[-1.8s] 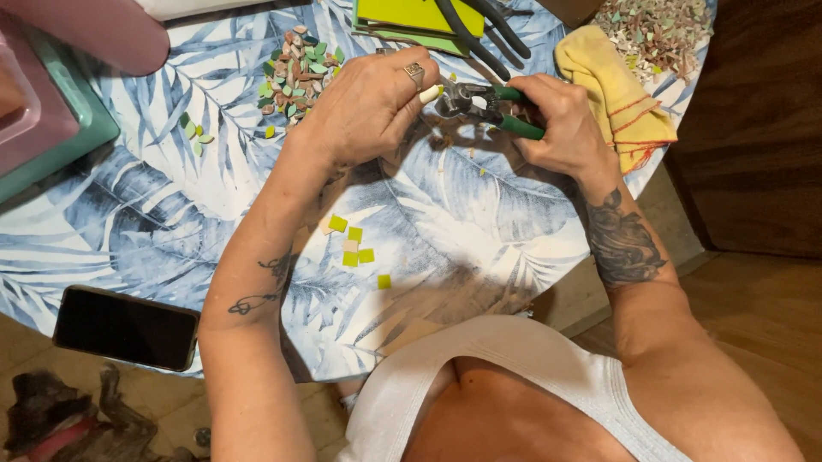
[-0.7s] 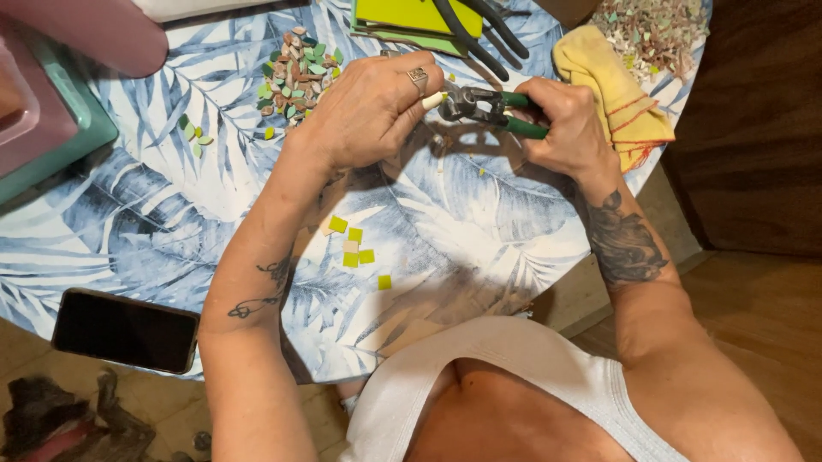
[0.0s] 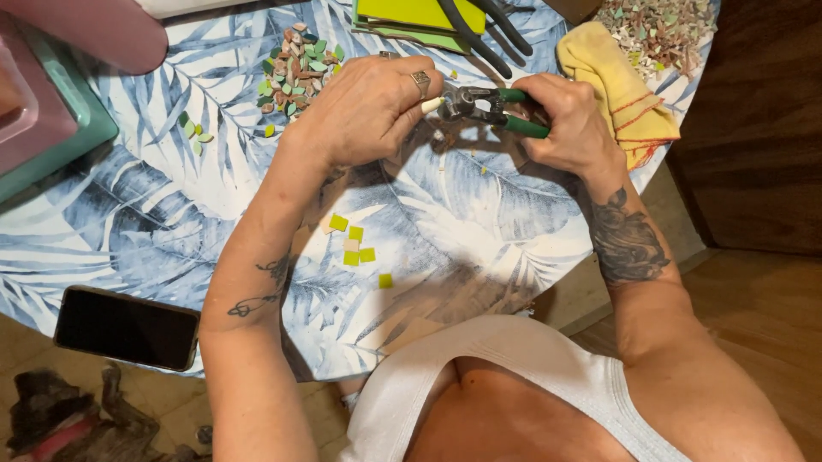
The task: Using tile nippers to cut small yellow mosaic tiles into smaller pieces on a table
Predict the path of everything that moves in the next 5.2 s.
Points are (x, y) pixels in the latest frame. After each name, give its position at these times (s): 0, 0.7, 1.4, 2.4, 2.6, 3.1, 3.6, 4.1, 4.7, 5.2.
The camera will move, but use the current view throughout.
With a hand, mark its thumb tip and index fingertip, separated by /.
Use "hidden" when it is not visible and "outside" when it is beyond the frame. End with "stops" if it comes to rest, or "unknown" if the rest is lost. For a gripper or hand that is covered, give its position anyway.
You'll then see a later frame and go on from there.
green-handled tile nippers: (491, 107) (498, 92) (499, 95) (496, 93) (497, 93) (498, 89) (516, 65) (517, 60) (511, 70) (512, 65)
small yellow mosaic tile: (443, 100) (452, 78) (451, 81) (450, 74) (450, 76) (448, 73) (454, 73) hidden hidden hidden
left hand: (419, 109)/(416, 101) (431, 84)/(427, 85) (431, 85)/(425, 93) (427, 84)/(424, 87) (436, 77)/(428, 87) (437, 71)/(429, 90) (431, 105)/(446, 95) (366, 44)/(340, 63) (340, 90)/(326, 119) (334, 240)/(345, 219)
right hand: (522, 112)/(511, 102) (525, 105)/(517, 98) (527, 109)/(517, 93) (523, 111)/(512, 88) (525, 109)/(514, 89) (523, 106)/(517, 101) (522, 100)/(522, 83) (524, 98)/(523, 83) (513, 97)/(519, 81) (519, 100)/(525, 74)

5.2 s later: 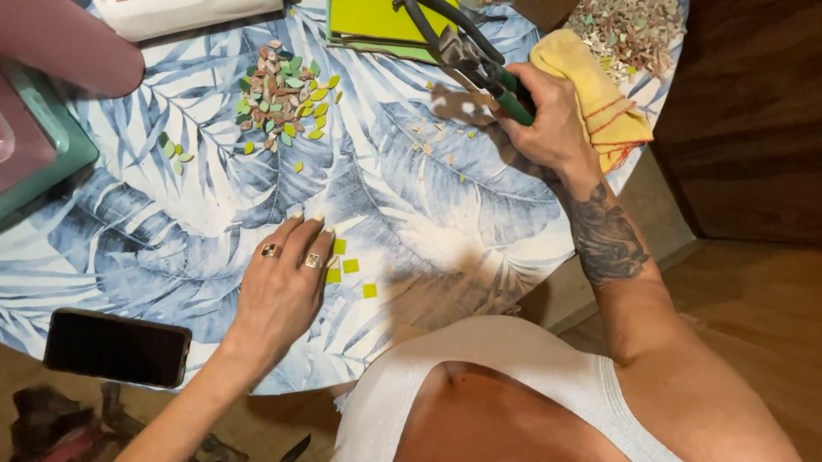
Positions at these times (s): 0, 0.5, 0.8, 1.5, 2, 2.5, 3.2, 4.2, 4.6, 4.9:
green-handled tile nippers: (485, 74) (481, 79) (475, 82) (485, 78) (472, 90) (473, 99) (476, 102) (470, 110) stops
small yellow mosaic tile: (318, 249) (317, 256) (353, 199) (420, 80) (419, 79) (425, 83) (421, 86) (414, 97) (412, 103) (413, 106)
left hand: (317, 253)/(326, 233) (304, 266)/(311, 244) (342, 209)/(350, 182) (412, 88)/(420, 62) (414, 81)/(409, 70) (414, 82)/(417, 69) (402, 73)/(410, 68) (412, 100)/(399, 115) (405, 100)/(397, 118) (404, 102)/(399, 119)
right hand: (495, 108)/(499, 83) (490, 110)/(493, 83) (491, 112)/(492, 86) (498, 112)/(502, 82) (501, 117)/(493, 92) (501, 120)/(490, 89) (500, 120)/(491, 108) (502, 123)/(486, 111) (499, 121)/(483, 111) (497, 128)/(486, 121)

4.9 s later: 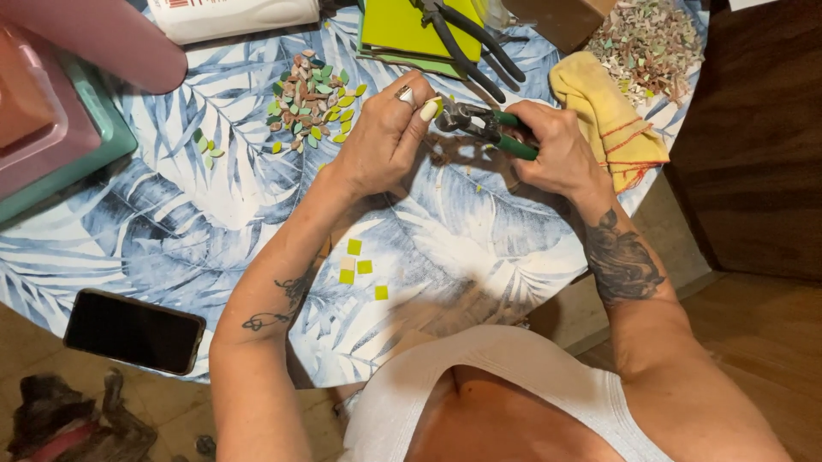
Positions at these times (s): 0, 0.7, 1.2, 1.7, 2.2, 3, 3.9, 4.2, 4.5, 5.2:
small yellow mosaic tile: (437, 107) (433, 107) (431, 109) (430, 115) (434, 102) (434, 111) (432, 120) (430, 124) (434, 111) (430, 118)
left hand: (428, 104)/(421, 121) (426, 105)/(417, 123) (425, 103)/(417, 120) (423, 115)/(414, 124) (426, 104)/(417, 118) (426, 109)/(419, 123) (419, 121)/(410, 128) (419, 121)/(398, 134) (424, 110)/(418, 124) (414, 124)/(409, 127)

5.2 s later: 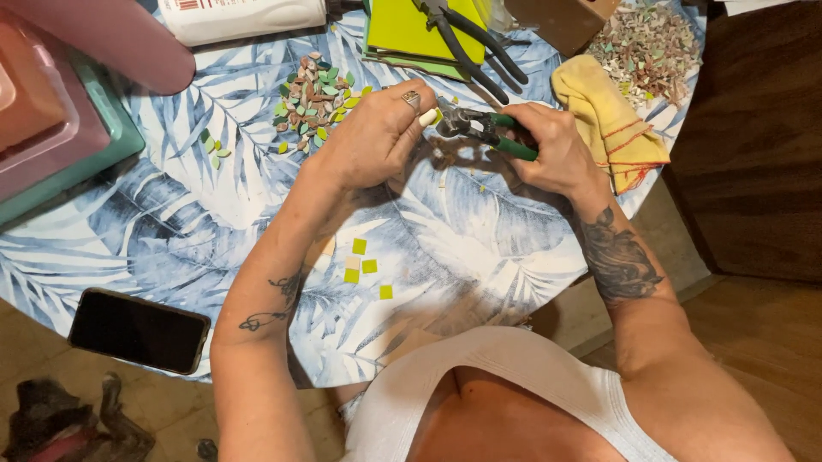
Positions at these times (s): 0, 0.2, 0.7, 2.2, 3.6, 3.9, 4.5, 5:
left hand: (421, 122)/(416, 126) (423, 117)/(418, 122) (420, 122)/(415, 128) (408, 116)/(404, 116) (427, 115)/(415, 127) (435, 110)/(426, 120) (428, 109)/(426, 123) (435, 101)/(427, 118)
right hand: (512, 139)/(497, 120) (511, 142)/(497, 116) (510, 138)/(501, 128) (510, 150)/(495, 118) (511, 141)/(497, 125) (517, 141)/(503, 132) (516, 137)/(514, 140) (509, 138)/(498, 117)

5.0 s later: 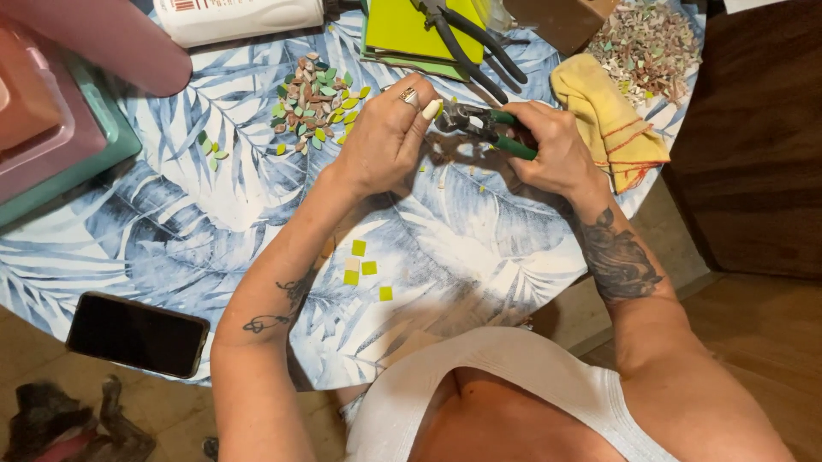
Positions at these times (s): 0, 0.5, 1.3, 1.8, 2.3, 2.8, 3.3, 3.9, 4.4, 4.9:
left hand: (433, 102)/(426, 120) (432, 101)/(425, 118) (432, 103)/(426, 122) (429, 102)/(423, 125) (423, 117)/(415, 127) (434, 110)/(428, 123) (432, 109)/(425, 124) (417, 124)/(415, 124) (433, 107)/(426, 121) (433, 107)/(427, 120)
right hand: (508, 138)/(497, 117) (506, 140)/(498, 113) (511, 138)/(501, 129) (509, 138)/(498, 118) (507, 137)/(497, 123) (516, 136)/(502, 129) (513, 140)/(505, 133) (509, 140)/(497, 124) (513, 137)/(505, 126) (514, 137)/(505, 131)

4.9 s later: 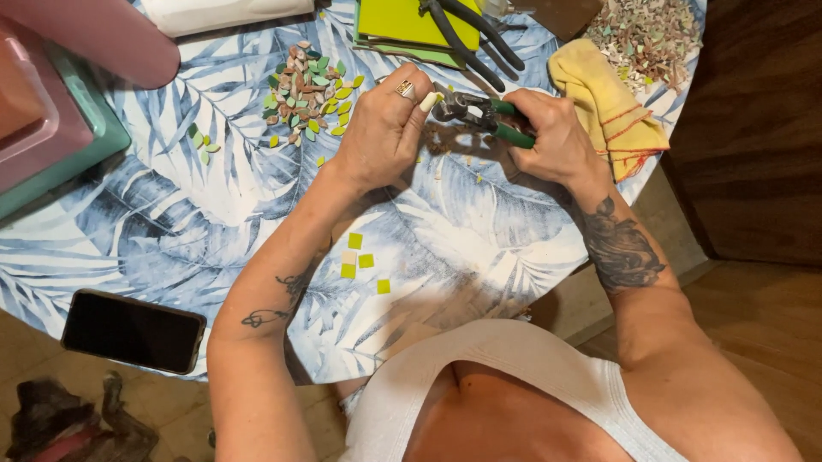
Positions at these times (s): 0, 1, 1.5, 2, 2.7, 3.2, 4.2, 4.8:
green-handled tile nippers: (484, 113) (480, 118) (481, 116) (480, 117) (481, 117) (480, 116) (510, 77) (535, 58)
left hand: (428, 95)/(422, 109) (411, 112)/(410, 113) (408, 116)/(410, 112) (411, 115)/(406, 114) (405, 119)/(406, 115) (411, 114)/(411, 114) (313, 111)/(320, 108) (391, 241)/(391, 220)
right hand: (512, 126)/(503, 120) (507, 129)/(498, 119) (506, 131)/(494, 108) (506, 128)/(496, 116) (509, 132)/(499, 122) (509, 128)/(502, 125) (505, 110)/(510, 108) (519, 103)/(515, 97)

